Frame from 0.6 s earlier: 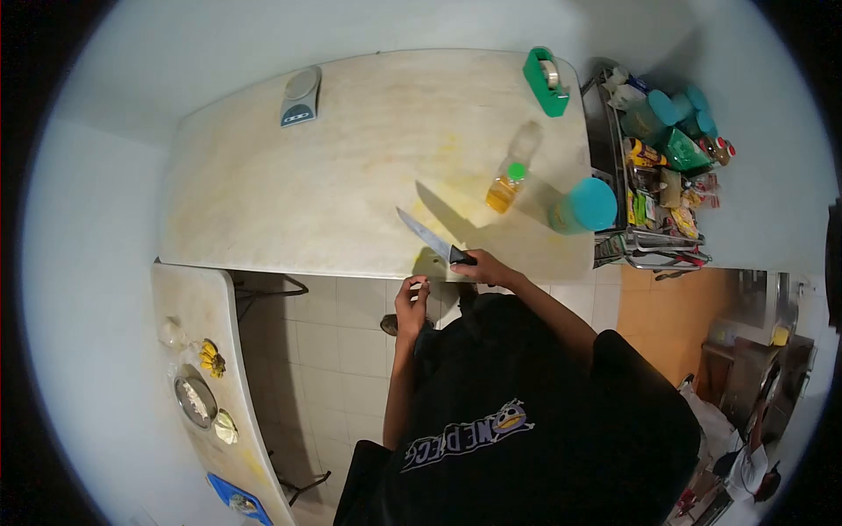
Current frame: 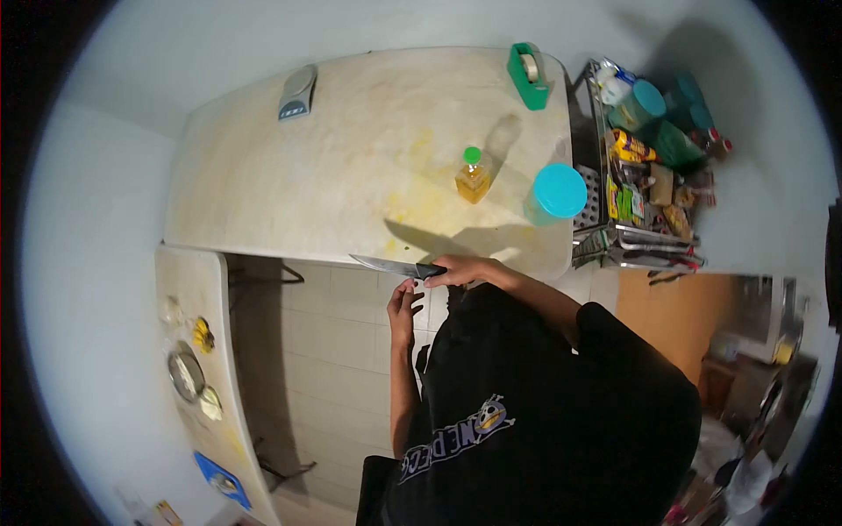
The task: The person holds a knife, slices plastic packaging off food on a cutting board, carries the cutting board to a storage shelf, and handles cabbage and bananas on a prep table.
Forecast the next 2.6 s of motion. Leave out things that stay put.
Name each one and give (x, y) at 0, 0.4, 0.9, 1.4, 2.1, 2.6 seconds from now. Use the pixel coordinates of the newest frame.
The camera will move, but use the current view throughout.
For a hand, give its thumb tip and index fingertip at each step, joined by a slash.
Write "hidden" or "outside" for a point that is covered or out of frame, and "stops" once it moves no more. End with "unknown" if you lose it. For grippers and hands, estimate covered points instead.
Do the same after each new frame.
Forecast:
kitchen knife with black handle: (400, 268) (429, 313) (481, 322) (516, 336) (484, 357) (393, 354)
left hand: (409, 286)/(412, 280) (433, 332)/(427, 319) (475, 343)/(466, 327) (481, 359)/(471, 342) (443, 380)/(452, 378) (350, 383)/(364, 380)
right hand: (426, 288)/(438, 284) (454, 319)/(471, 318) (510, 330)/(515, 322) (546, 343)/(544, 332) (510, 355)/(509, 341) (410, 351)/(418, 340)

